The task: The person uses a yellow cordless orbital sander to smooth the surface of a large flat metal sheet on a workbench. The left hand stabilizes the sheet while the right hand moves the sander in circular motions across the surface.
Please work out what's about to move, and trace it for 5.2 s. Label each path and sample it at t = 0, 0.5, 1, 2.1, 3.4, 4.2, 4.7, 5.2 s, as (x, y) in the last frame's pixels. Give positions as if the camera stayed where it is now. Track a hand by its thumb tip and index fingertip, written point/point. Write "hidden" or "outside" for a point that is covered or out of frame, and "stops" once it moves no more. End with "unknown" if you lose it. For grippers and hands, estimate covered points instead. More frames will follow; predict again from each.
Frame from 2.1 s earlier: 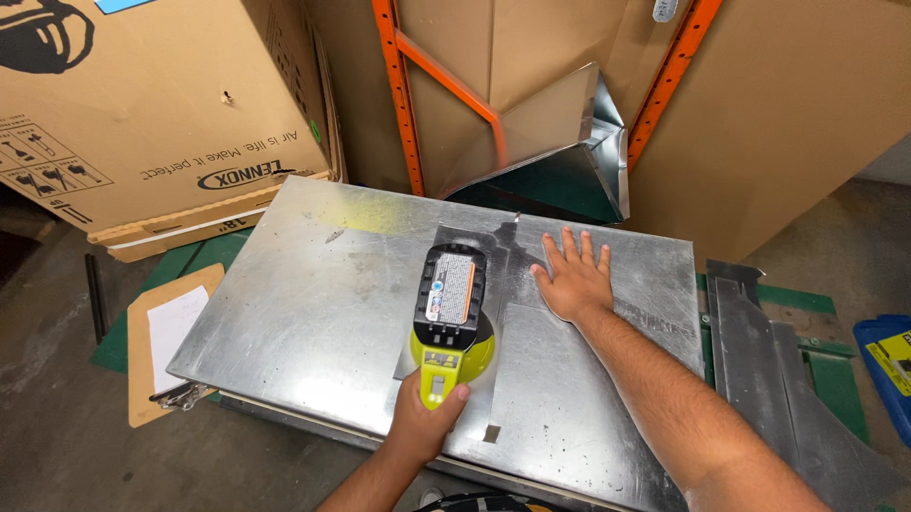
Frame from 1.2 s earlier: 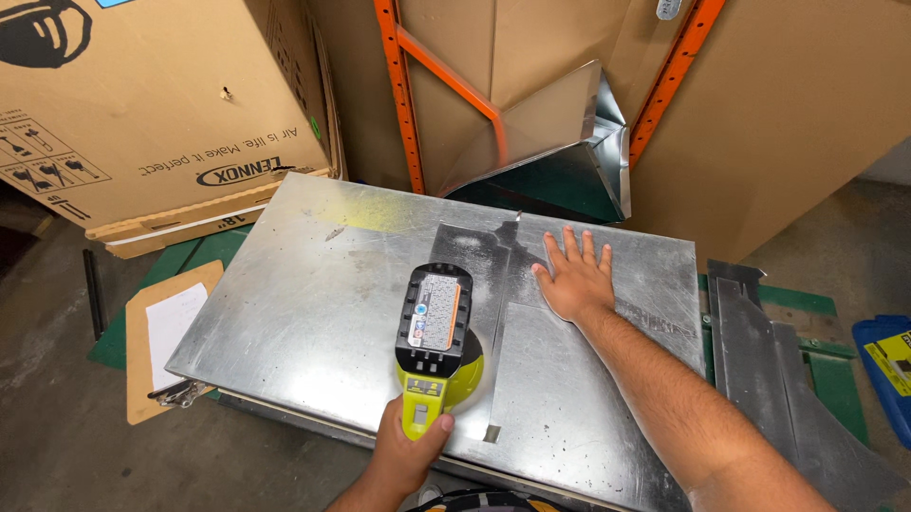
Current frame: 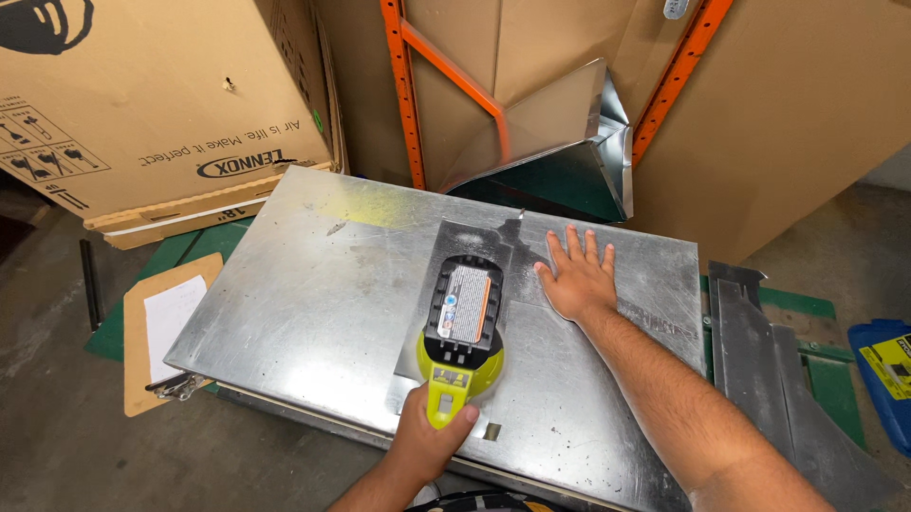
yellow-green cordless orbital sander: (461, 337) (427, 308) (392, 358) (405, 338) (414, 318) (427, 366) (456, 333) (420, 315)
left hand: (477, 410)/(456, 421) (442, 372)/(432, 380) (412, 432)/(398, 451) (423, 411)/(405, 427) (434, 384)/(421, 395) (444, 445)/(423, 457) (472, 403)/(454, 416) (431, 382)/(419, 394)

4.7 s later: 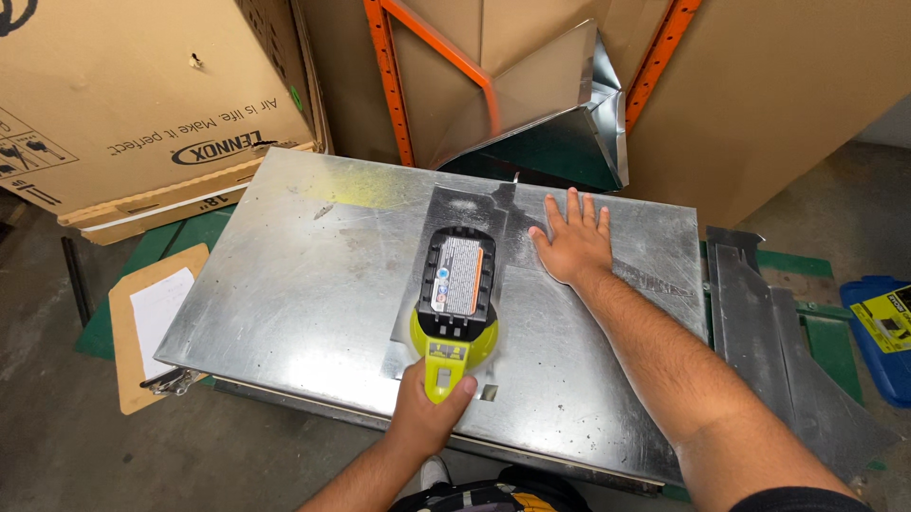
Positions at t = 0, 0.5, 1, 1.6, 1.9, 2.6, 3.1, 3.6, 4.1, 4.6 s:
yellow-green cordless orbital sander: (454, 310) (416, 294) (438, 319) (426, 279) (435, 309) (414, 267) (449, 273) (426, 272) (457, 247) (419, 274)
left hand: (474, 380)/(456, 394) (431, 362)/(419, 374) (457, 391)/(435, 404) (443, 342)/(432, 355) (453, 378)/(439, 389) (428, 327)/(424, 336) (468, 334)/(457, 350) (439, 335)/(433, 347) (473, 305)/(463, 316) (433, 334)/(425, 348)

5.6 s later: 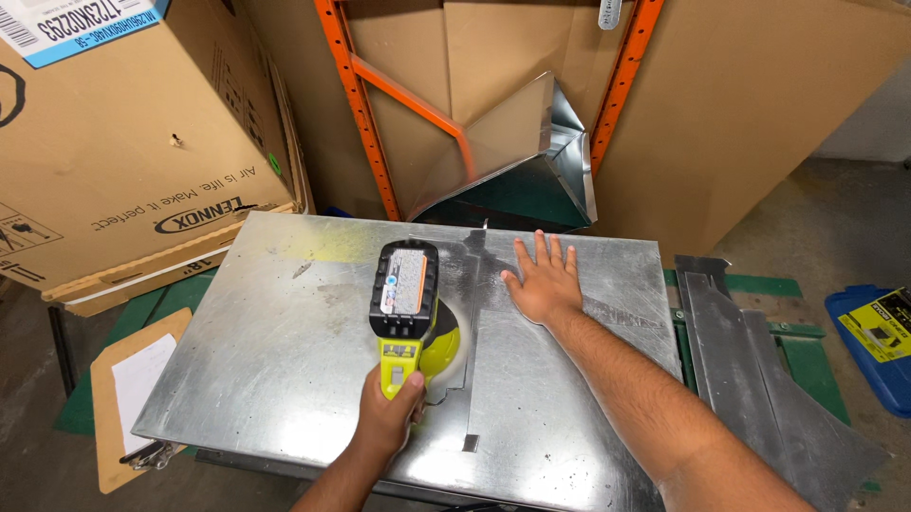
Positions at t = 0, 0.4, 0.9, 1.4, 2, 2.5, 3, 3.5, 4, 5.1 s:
yellow-green cordless orbital sander: (407, 317) (438, 297) (393, 298) (434, 283) (409, 295) (442, 264) (401, 277) (451, 250) (402, 235) (409, 238)
left hand: (421, 377)/(419, 386) (459, 351)/(453, 361) (413, 346)/(411, 365) (453, 331)/(448, 344) (423, 346)/(420, 365) (458, 310)/(455, 323) (415, 317)/(416, 347) (470, 294)/(461, 310) (421, 275)/(418, 292) (426, 277)/(423, 293)

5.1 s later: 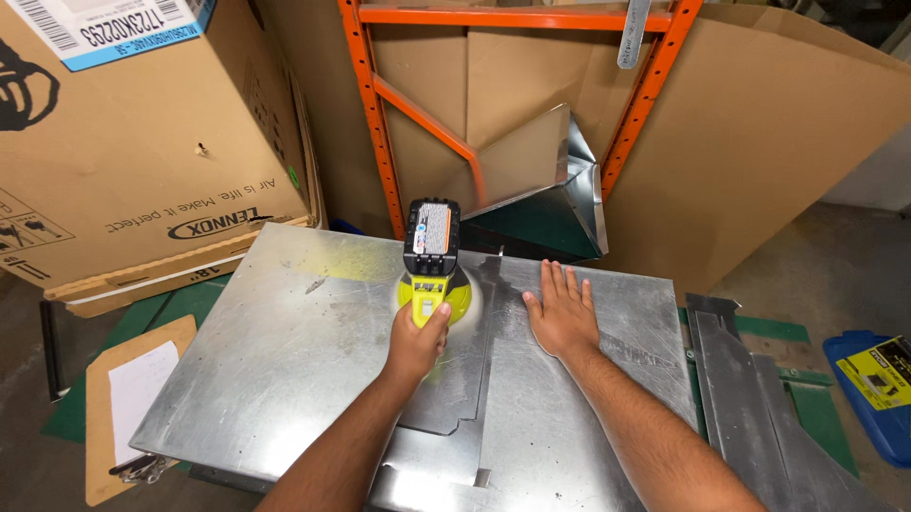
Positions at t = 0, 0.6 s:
yellow-green cordless orbital sander: (433, 265) (390, 341)
left hand: (447, 305)/(443, 321) (398, 401)/(395, 408)
right hand: (527, 291)/(544, 264) (522, 307)/(526, 281)

